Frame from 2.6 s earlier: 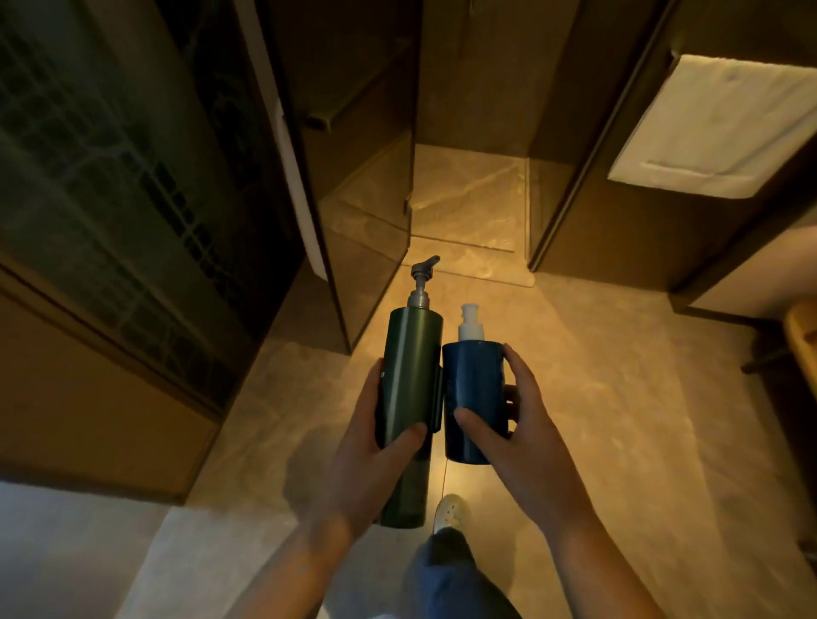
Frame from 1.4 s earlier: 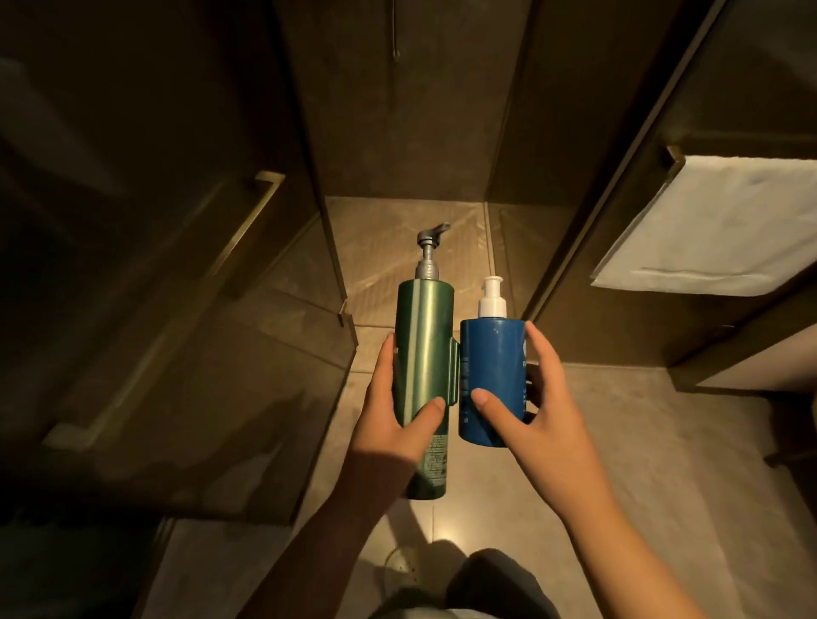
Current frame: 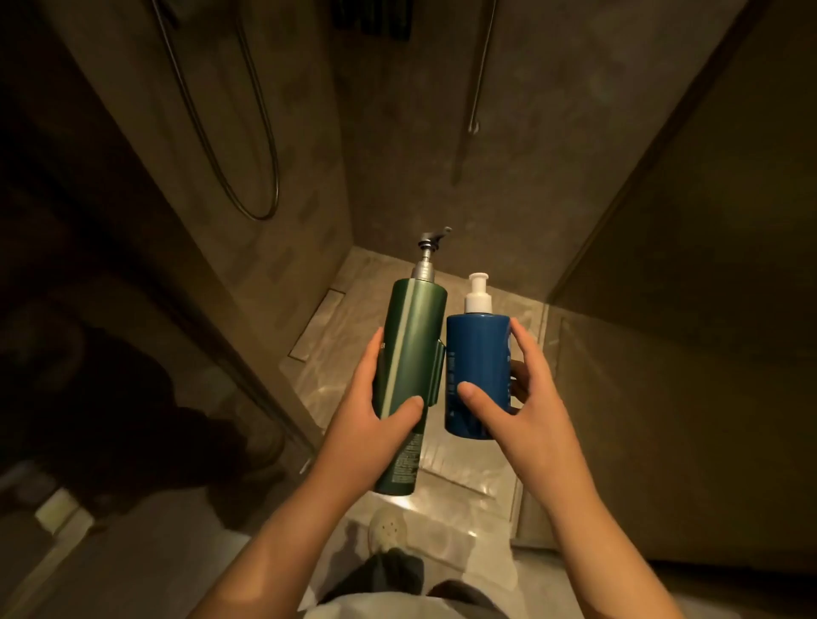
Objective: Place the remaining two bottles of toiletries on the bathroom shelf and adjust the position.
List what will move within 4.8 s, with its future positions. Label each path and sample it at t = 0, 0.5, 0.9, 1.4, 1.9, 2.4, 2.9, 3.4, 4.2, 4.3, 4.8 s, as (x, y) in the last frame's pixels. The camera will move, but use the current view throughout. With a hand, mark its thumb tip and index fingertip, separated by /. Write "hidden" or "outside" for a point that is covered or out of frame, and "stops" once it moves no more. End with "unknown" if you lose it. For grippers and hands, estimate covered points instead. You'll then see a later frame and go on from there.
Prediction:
green conditioner pump bottle: (411, 368) (383, 216) (390, 116) (373, 29) outside outside outside outside outside outside outside
blue bottle with white pump: (477, 368) (438, 217) (436, 109) (412, 16) outside outside outside outside outside outside outside
left hand: (423, 395)/(389, 320) (395, 246)/(362, 188) (403, 141)/(360, 100) (384, 60)/(338, 3) outside outside outside outside outside outside outside
right hand: (461, 384)/(517, 310) (428, 231)/(468, 180) (431, 120)/(454, 74) (414, 24)/outside outside outside outside outside outside outside outside

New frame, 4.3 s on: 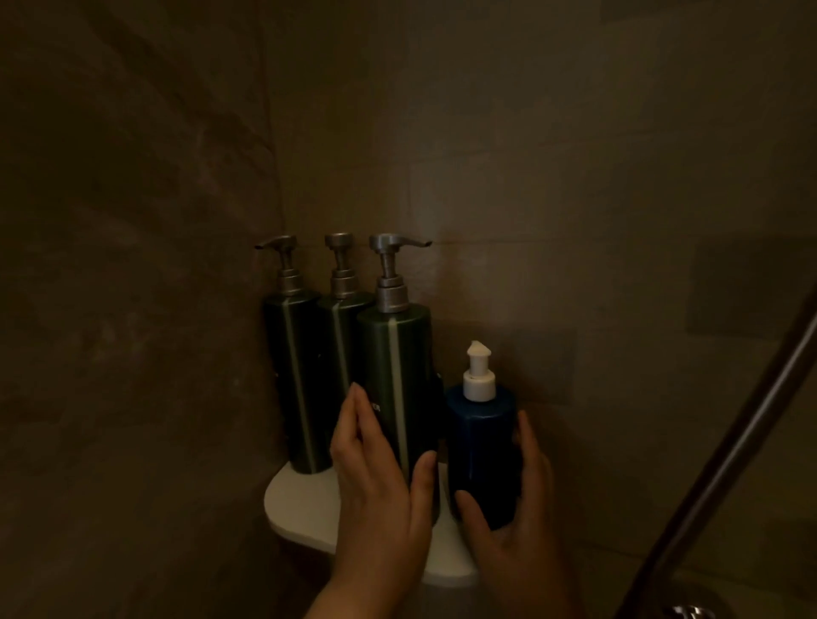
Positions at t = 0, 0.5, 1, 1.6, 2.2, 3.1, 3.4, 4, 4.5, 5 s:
green body cleanser pump bottle: (297, 368) (297, 368) (297, 368) (297, 368) (297, 368) (290, 373) (275, 382) (277, 399) stops
left hand: (440, 450)/(361, 392) (430, 446)/(378, 381) (428, 455)/(378, 385) (385, 464)/(346, 404) (324, 449)/(263, 387) (325, 461)/(261, 396) (314, 466)/(224, 412) (309, 492)/(237, 417) (326, 491)/(243, 428) (309, 491)/(239, 428)
right hand: (450, 493)/(523, 424) (454, 498)/(509, 433) (445, 493)/(502, 418) (416, 487)/(463, 404) (290, 246)/(264, 196) (271, 241)/(259, 235) (256, 244)/(244, 236) (256, 262)/(206, 233) (240, 260)/(218, 241) (245, 257)/(219, 238)

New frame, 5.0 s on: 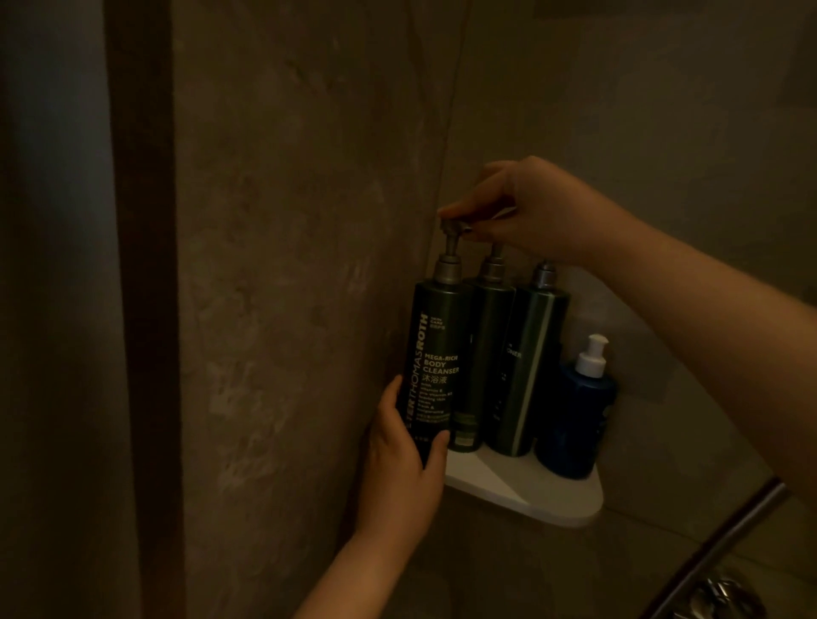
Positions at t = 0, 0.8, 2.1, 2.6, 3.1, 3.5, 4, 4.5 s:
green body cleanser pump bottle: (437, 354) (433, 352) (431, 350) (431, 350) (430, 349) (422, 344) (427, 339) (429, 332)
left hand: (451, 431)/(407, 369) (454, 427)/(395, 372) (442, 440)/(396, 386) (440, 440)/(393, 385) (440, 458)/(415, 386) (413, 475)/(416, 389) (424, 434)/(425, 367) (432, 423)/(424, 363)

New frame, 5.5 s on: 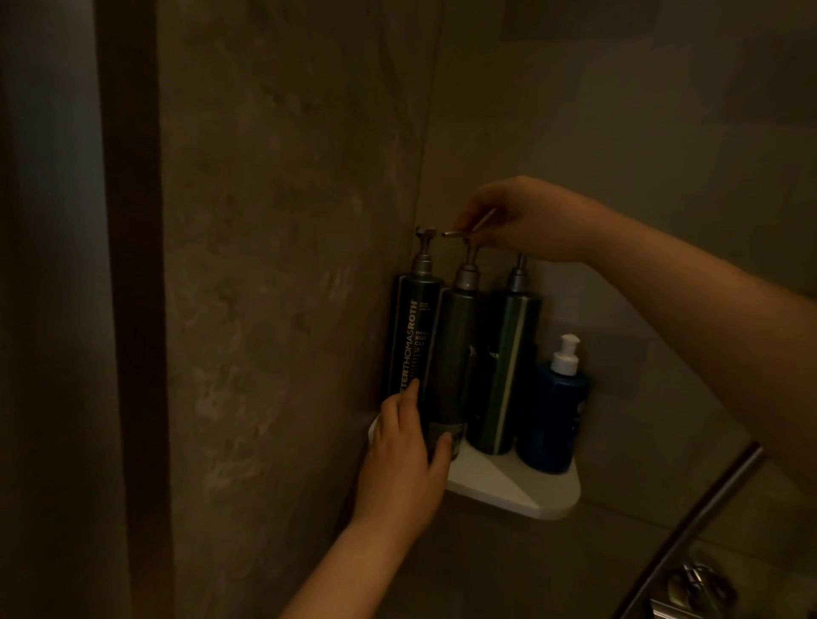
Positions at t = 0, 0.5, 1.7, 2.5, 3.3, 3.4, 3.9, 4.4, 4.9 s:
left hand: (451, 425)/(418, 367) (456, 419)/(418, 365) (461, 418)/(404, 374) stops
right hand: (475, 236)/(458, 231) (489, 241)/(468, 231) (468, 242)/(443, 218) (473, 240)/(449, 217) (471, 243)/(450, 223) (470, 242)/(451, 224) (469, 244)/(449, 221) stops

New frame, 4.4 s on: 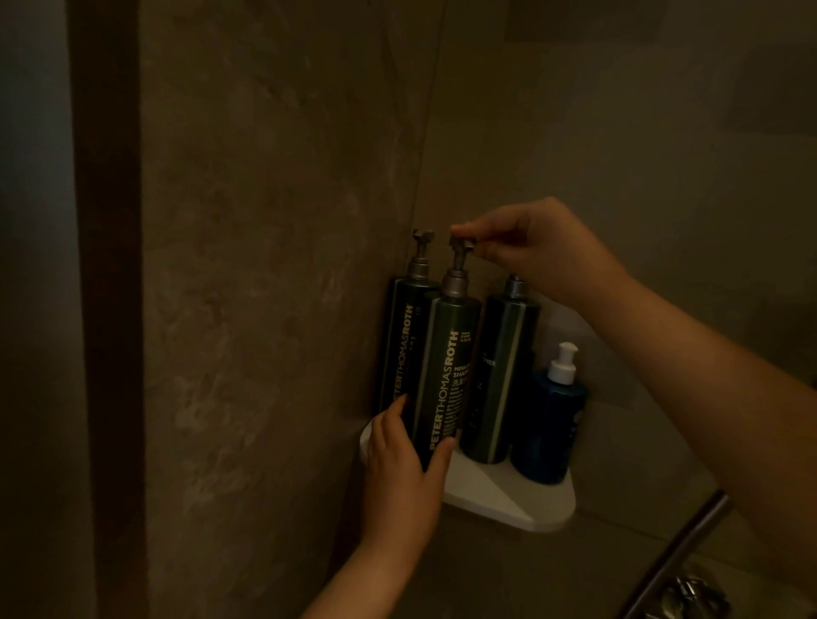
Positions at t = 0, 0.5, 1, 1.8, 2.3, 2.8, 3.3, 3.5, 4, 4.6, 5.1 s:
green conditioner pump bottle: (502, 362) (502, 362) (502, 362) (502, 362) (502, 362) (502, 362) (503, 364) (501, 364) (502, 366) (498, 372) (490, 380)
green shampoo pump bottle: (446, 366) (445, 366) (447, 366) (456, 356) stops
left hand: (455, 436)/(404, 383) (454, 435)/(403, 383) (451, 459)/(425, 391) (464, 462)/(442, 400) (471, 465)/(445, 403) (470, 464)/(445, 407) (468, 465)/(449, 414) (465, 471)/(447, 424) (466, 470)/(445, 415) (493, 468)/(463, 397) (497, 462)/(451, 386)
right hand: (469, 248)/(449, 224) (469, 252)/(449, 219) (490, 290)/(475, 274) (490, 303)/(474, 293) (477, 308)/(468, 294) (479, 310)/(467, 285) (541, 258)/(526, 220) (533, 266)/(520, 235) (529, 250)/(520, 242) (525, 254)/(510, 233) (517, 253)/(501, 225)

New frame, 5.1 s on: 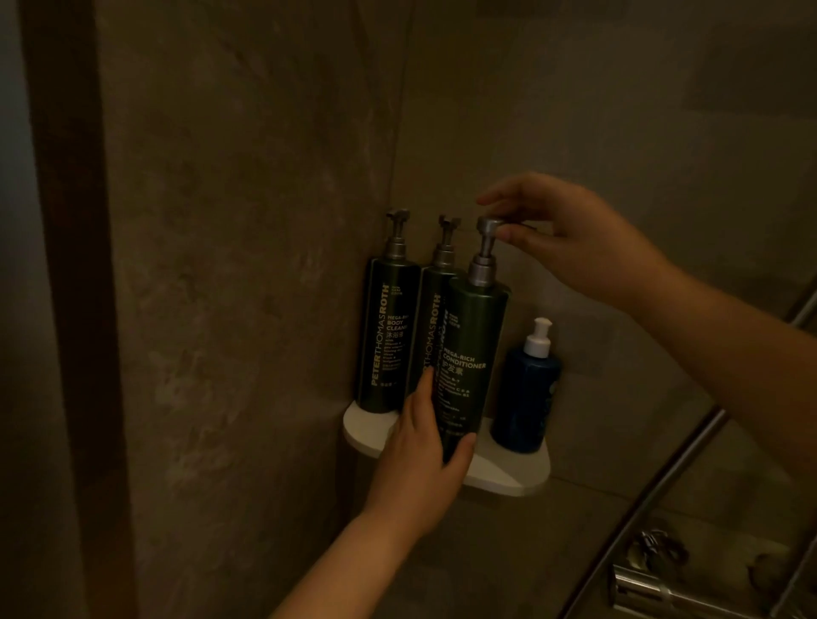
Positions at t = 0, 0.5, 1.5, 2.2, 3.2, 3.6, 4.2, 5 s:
green conditioner pump bottle: (468, 354) (464, 355) (464, 353) (461, 354) (451, 357) stops
left hand: (477, 433)/(431, 362) (474, 431)/(428, 362) (476, 431)/(428, 366) (475, 432)/(427, 364) (456, 437)/(418, 377) (463, 444)/(418, 383) (465, 445)/(414, 386) (464, 445)/(413, 387)
right hand: (494, 229)/(477, 202) (496, 226)/(468, 209) (500, 184)/(472, 196) (513, 232)/(479, 216) (486, 227)/(464, 204) (483, 227)/(464, 200) (482, 227)/(464, 201) (479, 233)/(464, 202)

